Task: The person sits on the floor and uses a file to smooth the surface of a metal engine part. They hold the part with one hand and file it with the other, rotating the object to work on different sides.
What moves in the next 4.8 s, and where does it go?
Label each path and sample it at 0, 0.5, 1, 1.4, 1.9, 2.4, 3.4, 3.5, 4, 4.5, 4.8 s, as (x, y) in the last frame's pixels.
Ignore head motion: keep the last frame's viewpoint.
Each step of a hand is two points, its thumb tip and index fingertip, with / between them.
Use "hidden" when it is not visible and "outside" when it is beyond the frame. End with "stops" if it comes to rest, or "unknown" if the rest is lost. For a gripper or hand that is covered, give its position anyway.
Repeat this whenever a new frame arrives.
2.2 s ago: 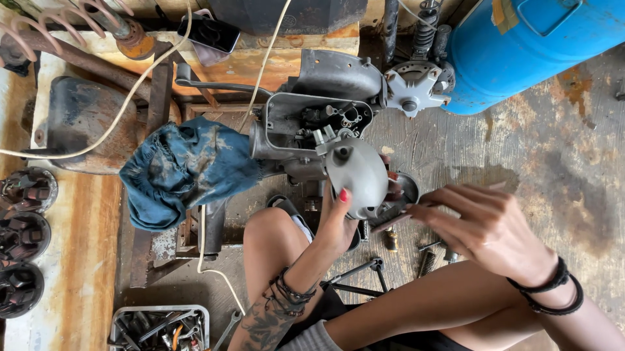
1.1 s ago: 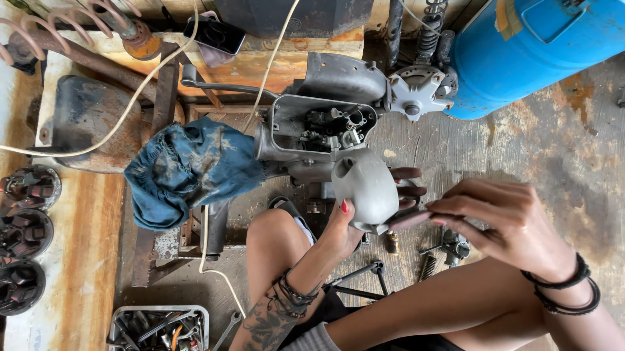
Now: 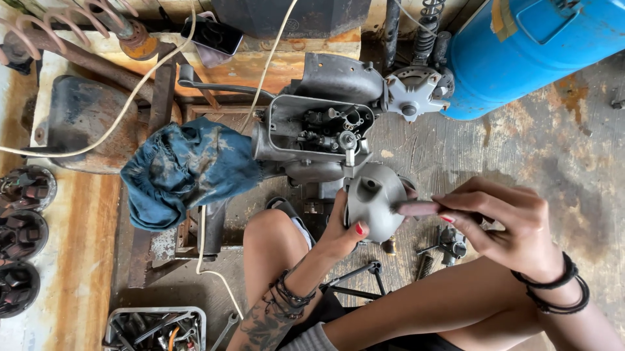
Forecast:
grey metal engine part: (374, 200) (383, 206) (379, 194) (374, 193) (381, 201) (396, 232) (395, 236) (395, 236) (390, 235) (378, 220) (366, 206)
pink-handled brush-like file: (426, 208) (431, 224) (427, 196) (428, 208) (446, 193) (437, 231) (436, 230) (443, 206) (428, 251) (428, 235) (396, 249)
left hand: (359, 227)/(363, 190) (393, 243)/(386, 180) (407, 219)/(371, 173) (400, 223)/(364, 169) (404, 229)/(378, 177) (396, 270)/(397, 200) (396, 272)/(408, 221) (391, 269)/(402, 221) (371, 258)/(384, 200) (347, 215)/(388, 191) (327, 191)/(363, 182)
right hand: (442, 215)/(442, 204) (447, 232)/(450, 220) (446, 204)/(447, 195) (446, 217)/(446, 203) (460, 195)/(464, 188) (455, 225)/(442, 214) (449, 226)/(445, 216) (462, 202)/(461, 192) (449, 245)/(437, 236) (444, 238)/(438, 222) (414, 256)/(409, 243)

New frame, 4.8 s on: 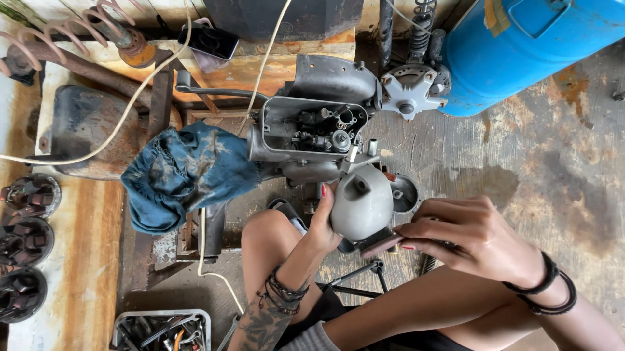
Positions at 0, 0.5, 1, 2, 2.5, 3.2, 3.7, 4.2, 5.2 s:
grey metal engine part: (362, 203) (365, 210) (364, 203) (367, 195) (356, 184) (368, 189) (364, 194) (360, 183) (344, 176)
pink-handled brush-like file: (389, 243) (396, 243) (402, 235) (416, 199) (397, 201) (428, 172) (414, 197) (387, 214) (383, 213)
left hand: (323, 189)/(359, 179) (332, 189)/(366, 187) (332, 187)/(364, 180) (357, 211)/(348, 172) (356, 197)/(344, 174) (358, 191)/(357, 167) (344, 185)/(364, 178) (335, 182)/(337, 150) (325, 174)/(352, 143)
right hand: (406, 249)/(401, 237) (414, 246)/(410, 238) (413, 242)/(420, 232) (436, 196)/(425, 187) (412, 210)/(401, 197) (443, 176)/(446, 171) (424, 205)/(427, 192) (403, 216)/(397, 207) (400, 224)/(390, 201)

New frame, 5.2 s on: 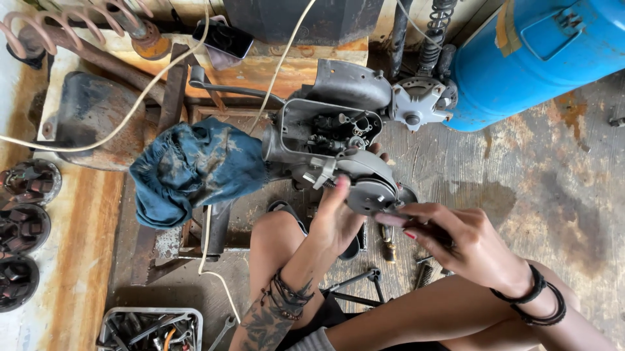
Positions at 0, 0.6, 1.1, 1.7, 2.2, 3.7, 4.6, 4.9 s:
grey metal engine part: (361, 182) (380, 185) (385, 189) (398, 223) (393, 233) (390, 209) (385, 208) (382, 208)
pink-handled brush-like file: (398, 221) (412, 200) (425, 203) (450, 232) (448, 242) (419, 219) (404, 232) (401, 242)
left hand: (344, 178)/(370, 150) (324, 170)/(356, 147) (332, 176)/(369, 147) (367, 223)/(401, 167) (371, 242)/(397, 197) (379, 210)/(391, 167) (377, 207)/(382, 172) (368, 209)/(373, 168)
right hand: (415, 233)/(406, 210) (427, 216)/(425, 197) (385, 229)/(425, 179) (400, 269)/(431, 208) (394, 283)/(424, 218) (427, 225)/(427, 210) (415, 240)/(417, 239) (408, 252)/(410, 247)

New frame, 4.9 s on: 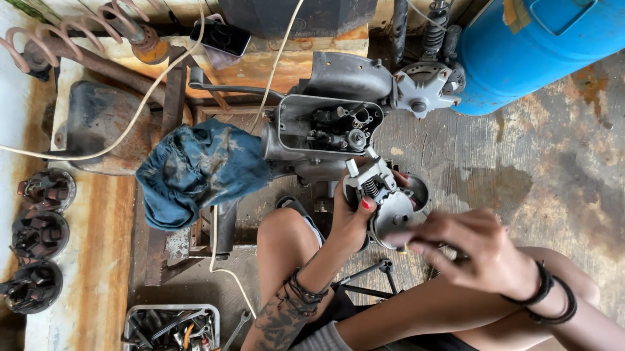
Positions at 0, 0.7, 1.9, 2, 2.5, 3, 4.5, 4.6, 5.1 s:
grey metal engine part: (385, 203) (373, 201) (385, 204) (382, 206) (372, 204) (361, 200) (387, 213) (385, 212) (374, 214)
pink-handled brush-like file: (404, 237) (415, 210) (396, 248) (412, 211) (397, 250) (407, 228) (408, 224) (407, 227) (400, 239)
left hand: (369, 205)/(374, 161) (351, 202)/(358, 167) (375, 199)/(402, 178) (372, 196)/(368, 174) (353, 191)/(403, 180) (338, 184)/(390, 174) (379, 209)/(378, 162) (379, 207)/(389, 168) (358, 211)/(380, 173)
right hand: (412, 247)/(413, 242) (425, 217)/(429, 217) (406, 256)/(408, 254) (424, 222)/(427, 217) (409, 257)/(411, 251) (416, 239)/(408, 230) (414, 238)/(419, 232) (412, 240)/(418, 234) (410, 247)/(406, 243)

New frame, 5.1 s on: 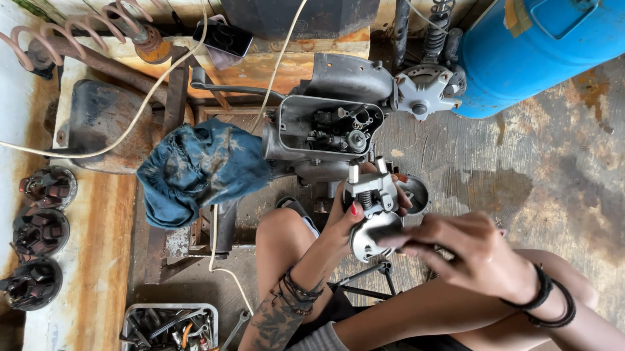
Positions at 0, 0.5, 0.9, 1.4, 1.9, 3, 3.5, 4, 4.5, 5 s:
grey metal engine part: (373, 214) (375, 212) (373, 210) (376, 208) (371, 208) (358, 203) (359, 203) (372, 204) (378, 206) (381, 206)
pink-handled brush-like file: (398, 240) (394, 238) (396, 231) (394, 235) (407, 213) (395, 245) (402, 227) (395, 237) (405, 219) (396, 235)
left hand: (357, 212)/(380, 174) (360, 209)/(383, 173) (357, 203)/(374, 167) (358, 203)/(376, 165) (354, 198)/(374, 167) (332, 188)/(379, 168) (335, 188)/(380, 165) (354, 193)/(369, 164) (367, 202)/(362, 171) (368, 199)/(366, 167)
right hand: (408, 248)/(405, 244) (410, 251)/(403, 243) (409, 244)/(407, 231) (404, 245)/(406, 233) (416, 225)/(417, 209) (405, 253)/(413, 248) (415, 239)/(416, 228) (406, 249)/(411, 241) (411, 231)/(417, 226) (408, 245)/(412, 242)

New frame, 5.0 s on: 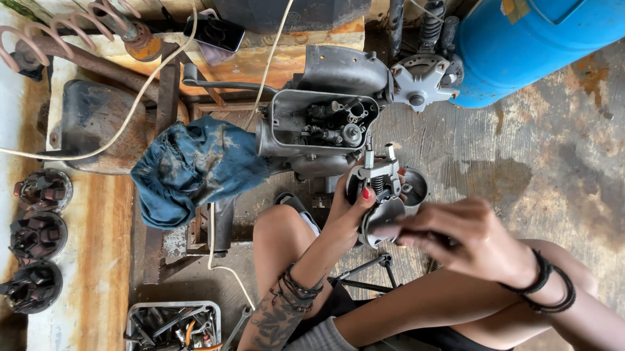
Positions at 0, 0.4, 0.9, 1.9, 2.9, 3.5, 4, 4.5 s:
grey metal engine part: (378, 201) (377, 204) (374, 201) (377, 207) (371, 224) (353, 278) outside outside
pink-handled brush-like file: (393, 231) (406, 204) (392, 231) (423, 199) (449, 208) (422, 325) outside outside
left hand: (364, 195)/(363, 162) (366, 198)/(364, 166) (357, 183)/(364, 166) (365, 190)/(372, 166) (360, 189)/(392, 209) (334, 239)/(376, 249) outside outside/(467, 347)
right hand: (405, 240)/(409, 237) (418, 216)/(416, 203) (400, 243)/(397, 232) (437, 211)/(437, 197) (463, 214)/(458, 199) (438, 348)/(434, 327) outside outside

